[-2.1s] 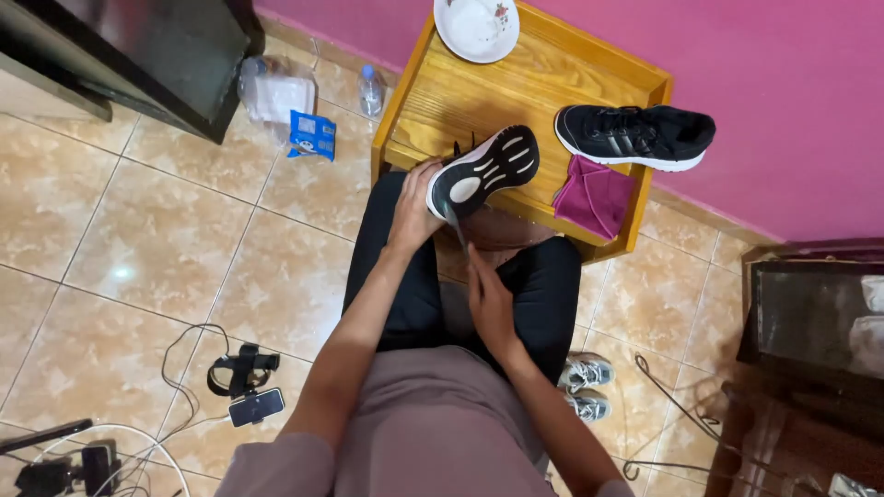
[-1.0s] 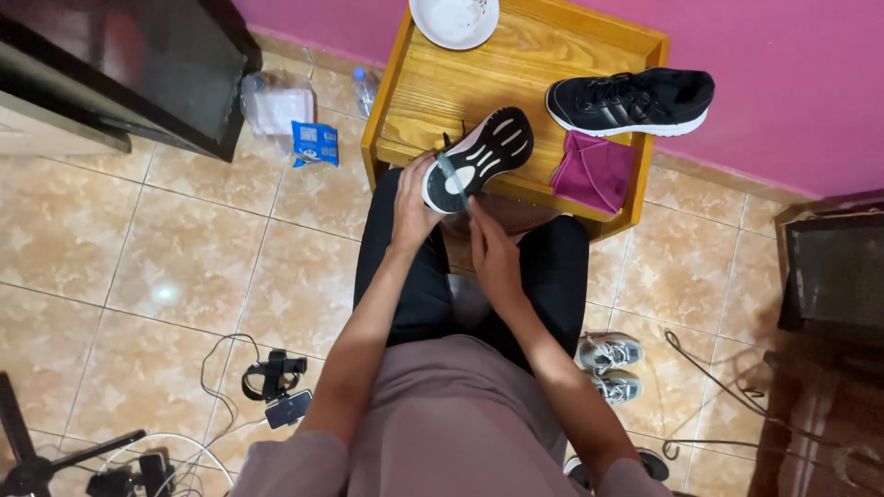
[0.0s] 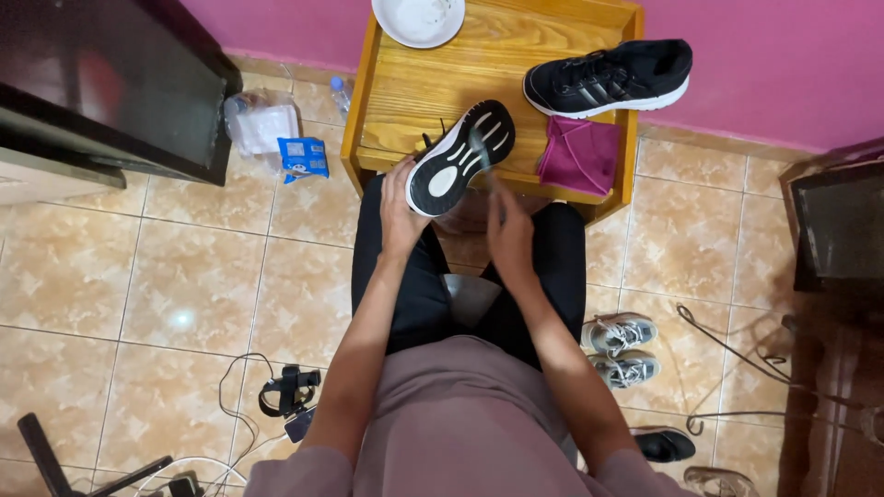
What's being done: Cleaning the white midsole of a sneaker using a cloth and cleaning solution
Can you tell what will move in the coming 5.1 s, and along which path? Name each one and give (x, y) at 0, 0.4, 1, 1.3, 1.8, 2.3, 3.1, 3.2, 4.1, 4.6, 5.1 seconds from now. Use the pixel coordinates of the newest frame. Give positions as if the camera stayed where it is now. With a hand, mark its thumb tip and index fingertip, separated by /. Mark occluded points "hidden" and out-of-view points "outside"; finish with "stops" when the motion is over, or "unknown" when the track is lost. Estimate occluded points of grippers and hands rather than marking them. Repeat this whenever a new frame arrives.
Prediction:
toothbrush: (486, 166) (445, 209) (458, 216) (443, 206) (461, 198) (470, 190) (472, 194) (461, 201) (500, 168) (506, 160) (519, 140)
right hand: (494, 200)/(490, 176) (472, 244)/(466, 215) (475, 253)/(468, 226) (465, 247)/(457, 219) (476, 235)/(471, 207) (485, 227)/(481, 201) (484, 227)/(479, 200) (480, 235)/(473, 210) (501, 215)/(504, 184) (508, 202)/(511, 175) (515, 181)/(520, 147)

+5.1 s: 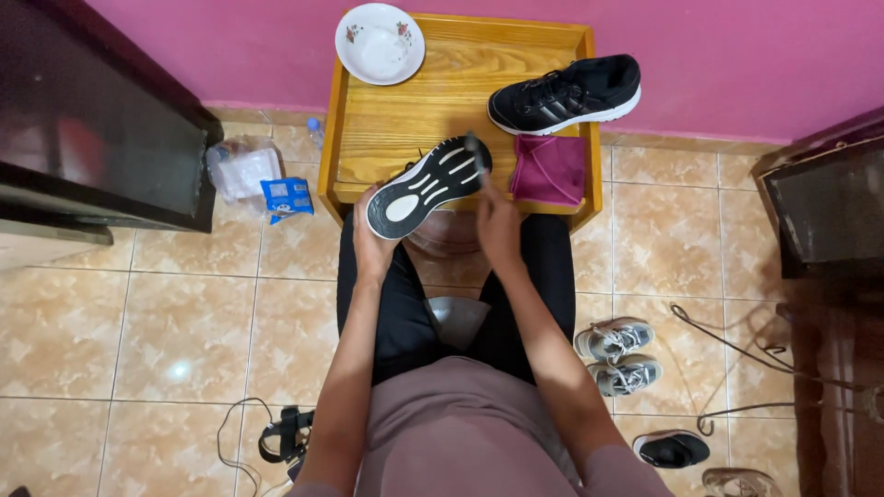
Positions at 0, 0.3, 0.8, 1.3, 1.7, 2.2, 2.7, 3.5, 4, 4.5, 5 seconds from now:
toothbrush: (479, 162) (487, 156) (473, 177) (483, 175) (494, 173) (447, 207) (489, 179) (490, 200) (483, 209) (491, 209) (494, 209)
right hand: (481, 200)/(481, 168) (492, 186)/(490, 166) (485, 219)/(481, 195) (491, 218)/(492, 193) (499, 214)/(499, 186) (466, 247)/(461, 228) (496, 219)/(499, 190) (491, 241)/(497, 213) (485, 247)/(488, 221) (492, 247)/(497, 220) (496, 247)/(498, 229)

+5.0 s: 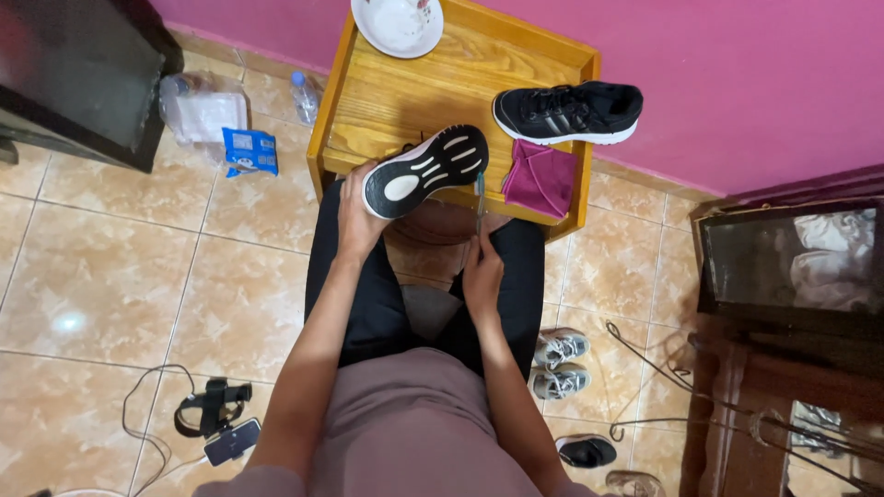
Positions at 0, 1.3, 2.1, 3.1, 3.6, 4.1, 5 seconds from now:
toothbrush: (479, 203) (422, 222) (406, 217) (391, 236) (408, 175) (395, 215) (406, 176)
right hand: (475, 241)/(480, 223) (430, 256)/(427, 228) (419, 260)/(416, 231) (418, 271)/(407, 241) (421, 224)/(419, 192) (415, 261)/(410, 228) (417, 220)/(415, 189)

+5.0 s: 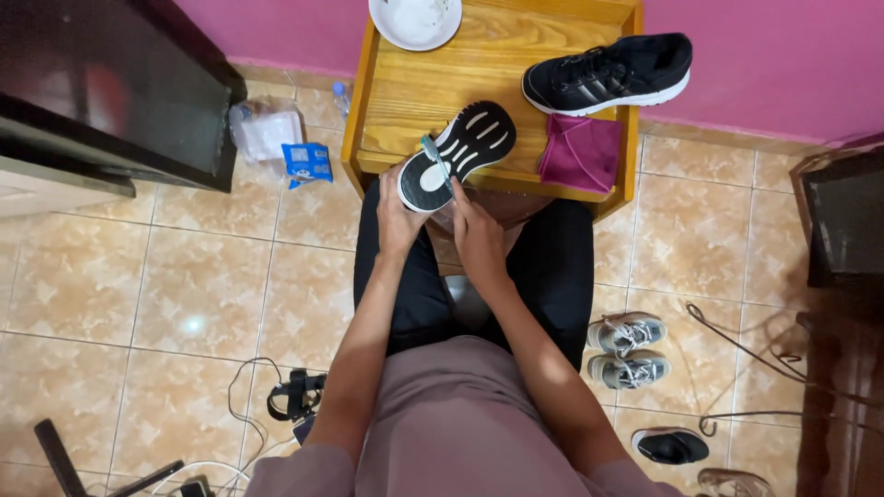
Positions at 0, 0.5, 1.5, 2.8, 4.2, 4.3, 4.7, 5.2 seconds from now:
toothbrush: (442, 164) (445, 180) (450, 188) (446, 205) (483, 189) (448, 209) (485, 203) (463, 203)
right hand: (457, 207)/(453, 176) (463, 223)/(458, 190) (467, 230)/(463, 200) (467, 249)/(458, 223) (496, 228)/(493, 203) (472, 253)/(464, 236) (492, 232)/(488, 220) (478, 232)/(474, 208)

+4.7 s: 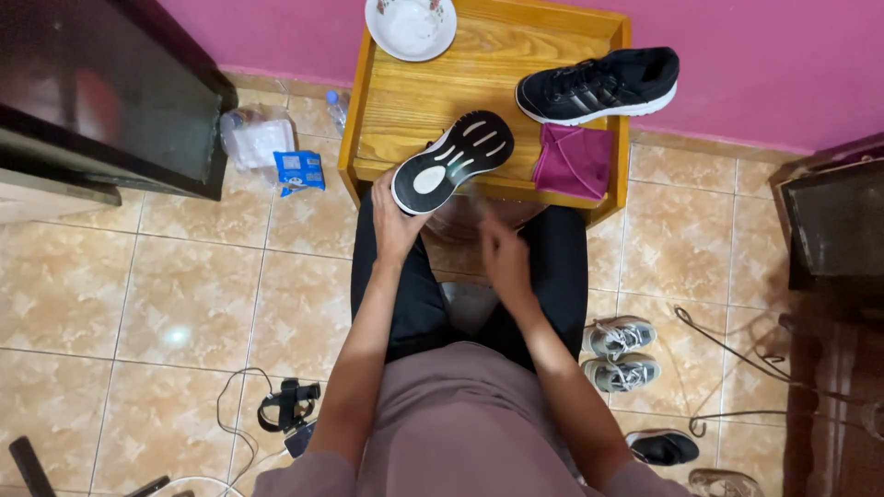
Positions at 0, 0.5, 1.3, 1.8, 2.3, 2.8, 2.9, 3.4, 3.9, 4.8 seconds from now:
toothbrush: (478, 204) (456, 205) (465, 176) (486, 161) (479, 163) (481, 159) (480, 159) (481, 161) (481, 163) (442, 207)
left hand: (440, 205)/(400, 169) (438, 200)/(398, 164) (439, 206)/(402, 164) (443, 202)/(389, 157) (388, 432)/(469, 330) (320, 337)/(356, 298) (298, 340)/(330, 307) (383, 333)/(412, 291) (367, 310)/(364, 297) (442, 205)/(402, 161)
right hand: (485, 233)/(481, 222) (471, 232)/(467, 210) (482, 214)/(477, 194) (491, 199)/(491, 173) (484, 201)/(485, 178) (486, 198)/(487, 175) (485, 197)/(487, 174) (485, 199)/(488, 176) (484, 204)/(487, 181) (466, 242)/(454, 220)

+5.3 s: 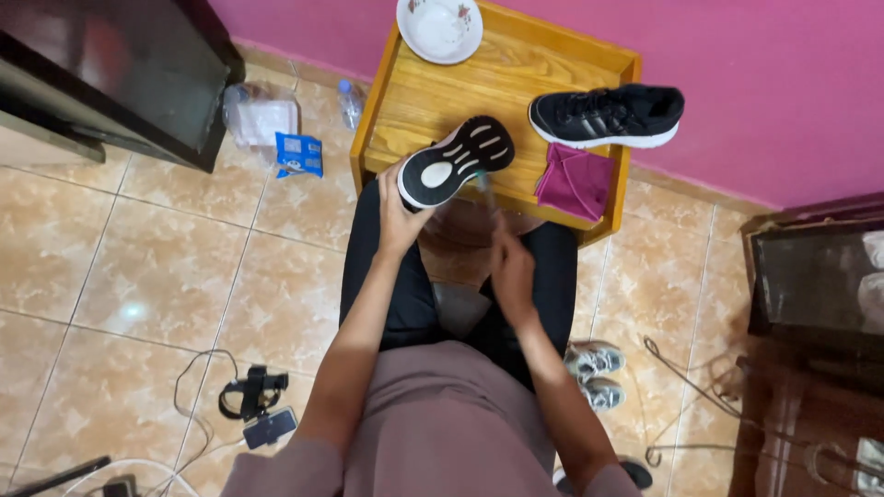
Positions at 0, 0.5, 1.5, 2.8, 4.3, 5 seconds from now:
toothbrush: (490, 199) (465, 202) (434, 217) (430, 204) (522, 152) (528, 162)
left hand: (440, 199)/(408, 155) (440, 202)/(407, 159) (436, 201)/(407, 158) (441, 207)/(418, 165) stops
right hand: (495, 238)/(495, 213) (476, 244)/(473, 221) (455, 254)/(447, 223) (448, 245)/(437, 220) (523, 180)/(524, 163) (526, 192)/(533, 171)

